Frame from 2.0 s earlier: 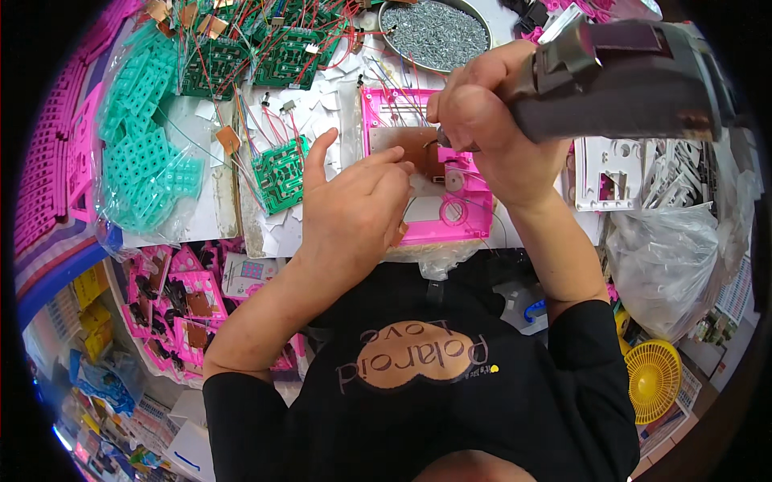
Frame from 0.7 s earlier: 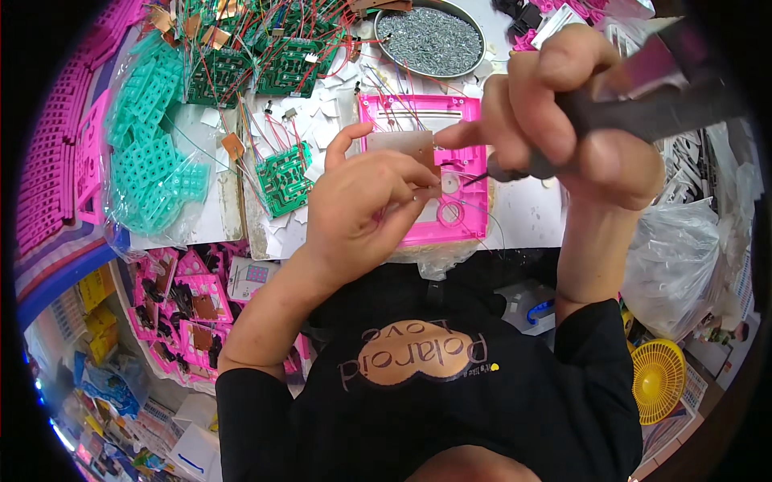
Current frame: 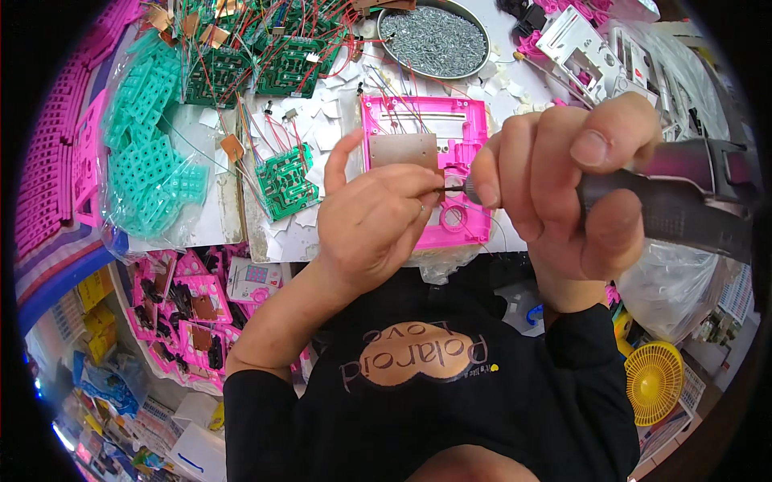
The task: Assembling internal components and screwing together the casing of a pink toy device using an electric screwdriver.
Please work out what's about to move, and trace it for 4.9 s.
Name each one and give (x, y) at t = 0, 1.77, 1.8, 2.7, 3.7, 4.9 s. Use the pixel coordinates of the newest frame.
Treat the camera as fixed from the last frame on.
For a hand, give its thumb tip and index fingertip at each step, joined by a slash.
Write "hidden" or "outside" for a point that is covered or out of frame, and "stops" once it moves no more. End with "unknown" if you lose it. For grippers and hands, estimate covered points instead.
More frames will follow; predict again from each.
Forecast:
gray electric screwdriver: (645, 199) (608, 169) (608, 174) (625, 193) (545, 63) (563, 85)
brown circuit board with wires: (403, 155) (403, 155) (403, 155) (403, 155) (407, 175) (407, 179)
left hand: (425, 198)/(418, 209) (437, 25)/(424, 28) (437, 24)/(423, 28) (404, 208)/(400, 201) (387, 212)/(387, 189) (388, 214)/(387, 192)
right hand: (647, 231)/(600, 149) (512, 203)/(472, 131) (498, 209)/(467, 138) (563, 281)/(474, 150) (366, 133)/(352, 91) (356, 141)/(371, 113)

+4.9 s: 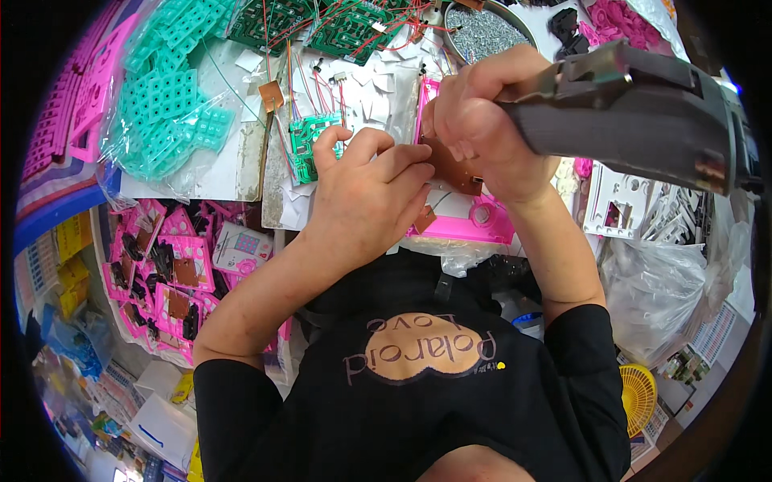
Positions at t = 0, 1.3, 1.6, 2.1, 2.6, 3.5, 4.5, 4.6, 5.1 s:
gray electric screwdriver: (609, 114) (615, 221) (659, 179) hidden hidden (654, 130) stops
brown circuit board with wires: (450, 165) (449, 146) (452, 153) stops
small copper foil tab: (423, 218) (423, 218) (423, 218) (416, 217) (439, 201) (438, 201) (434, 213) (436, 207) (430, 201)
left hand: (416, 197)/(422, 175) (422, 190)/(428, 172) (401, 225)/(392, 208) (375, 136)/(373, 122) (416, 212)/(421, 202) (420, 214)/(419, 207) (442, 196)/(441, 186) (438, 194)/(443, 179) (426, 193)/(438, 181)
right hand: (449, 110)/(461, 90) (462, 221)/(486, 176) (611, 228)/(606, 105) (431, 221)/(425, 207) (454, 208)/(453, 197) (451, 206)/(454, 191) (455, 225)/(455, 210) (454, 224)/(453, 208) (446, 227)/(442, 213)

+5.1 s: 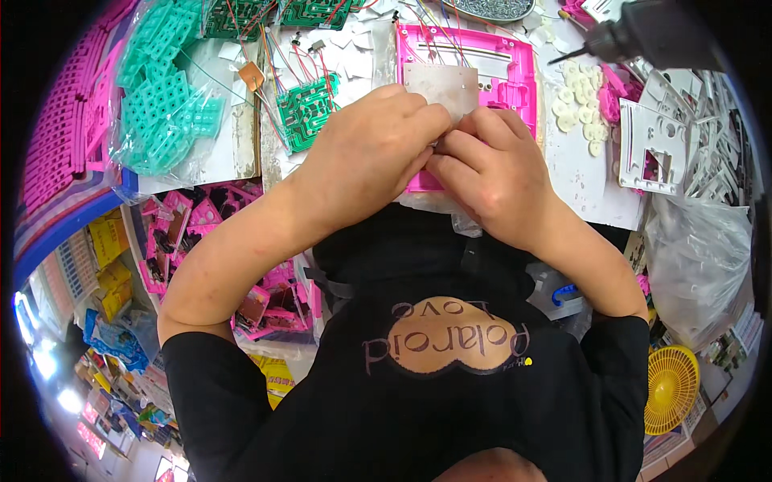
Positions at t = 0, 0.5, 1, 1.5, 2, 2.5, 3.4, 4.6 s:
left hand: (424, 147)/(432, 131) (396, 101)/(390, 80) (373, 170)/(365, 158) (391, 103)/(397, 105) (397, 105)/(403, 108) (433, 154)/(436, 137) (410, 193)/(418, 169) (417, 194)/(424, 169)
right hand: (453, 182)/(446, 167) (464, 183)/(434, 146) (468, 199)/(442, 156) (465, 199)/(427, 156) (463, 197)/(437, 153) (503, 145)/(494, 130) (519, 214)/(512, 196) (522, 192)/(526, 179)

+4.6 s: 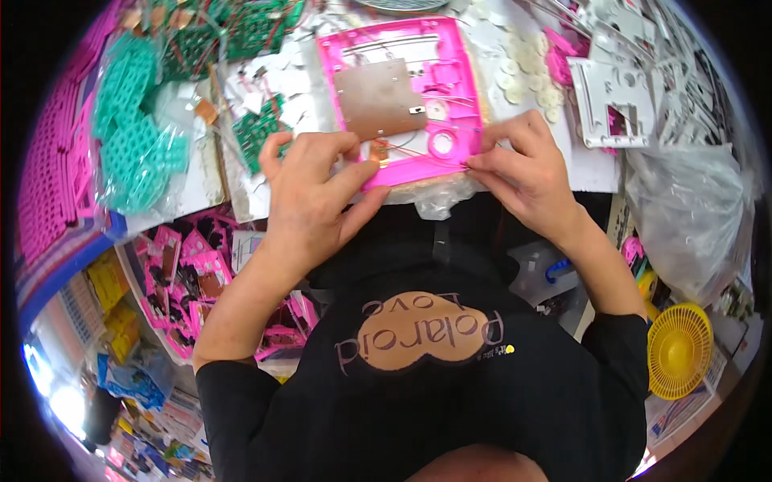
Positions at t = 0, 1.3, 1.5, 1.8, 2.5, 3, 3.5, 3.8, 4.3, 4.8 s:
left hand: (373, 192)/(372, 167) (341, 71)/(331, 66) (342, 39)/(330, 31) (372, 39)/(367, 34) (362, 42)/(357, 43) (401, 67)/(403, 60) (399, 70)/(388, 65) (412, 61)/(395, 50) (408, 56)/(394, 49) (402, 59)/(393, 54)
right hand: (478, 172)/(476, 157) (384, 51)/(397, 47) (391, 93)/(381, 82) (398, 38)/(382, 15) (419, 69)/(419, 60) (437, 113)/(439, 104) (439, 97)/(441, 89) (427, 71)/(430, 59) (427, 78)/(425, 66) (432, 103)/(417, 72)

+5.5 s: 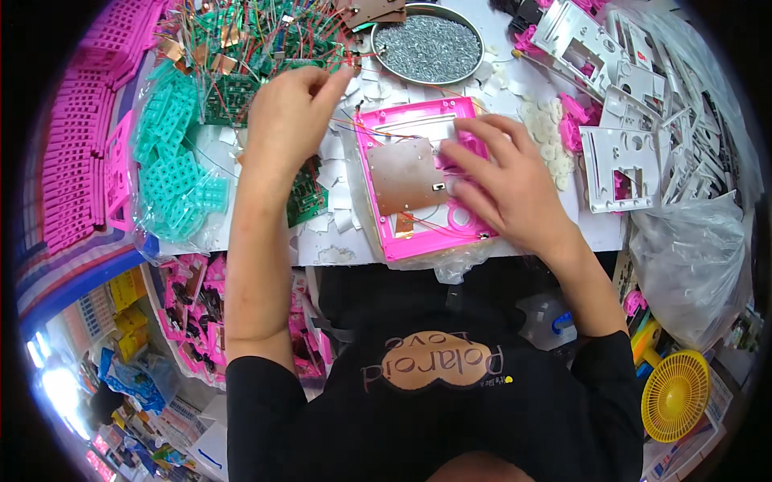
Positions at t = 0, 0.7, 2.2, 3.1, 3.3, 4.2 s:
black plastic module: hidden hidden (519, 15) (413, 176) (412, 175) (405, 185)
left hand: (344, 76)/(324, 87) (401, 150)/(398, 139) (379, 150)/(377, 143) (394, 158)/(395, 148) (392, 156)/(397, 145) (412, 154)/(402, 142)
right hand: (466, 184)/(457, 151) (428, 151)/(430, 140) outside (465, 187)/(430, 145) (463, 185)/(427, 149) (456, 181)/(439, 158)

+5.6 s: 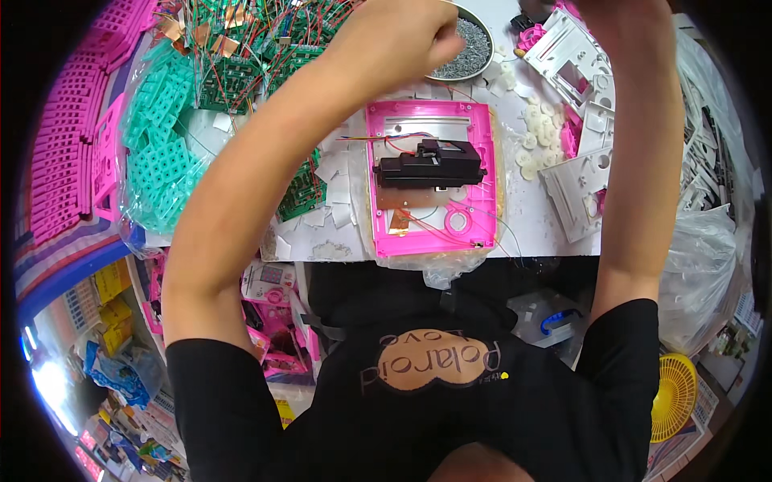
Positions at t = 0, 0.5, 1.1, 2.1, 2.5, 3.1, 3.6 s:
gray electric screwdriver: hidden (668, 215) (640, 154) (621, 231) (594, 269) (637, 35) hidden
black plastic module: (429, 166) (429, 166) (429, 170) (413, 172) (411, 171) (431, 172) (429, 124)
left hand: (449, 48)/(438, 38) (443, 220)/(446, 205) (417, 197)/(409, 155) (423, 201)/(411, 158) (429, 203)/(413, 166) (424, 204)/(418, 158) (423, 187)/(380, 112)

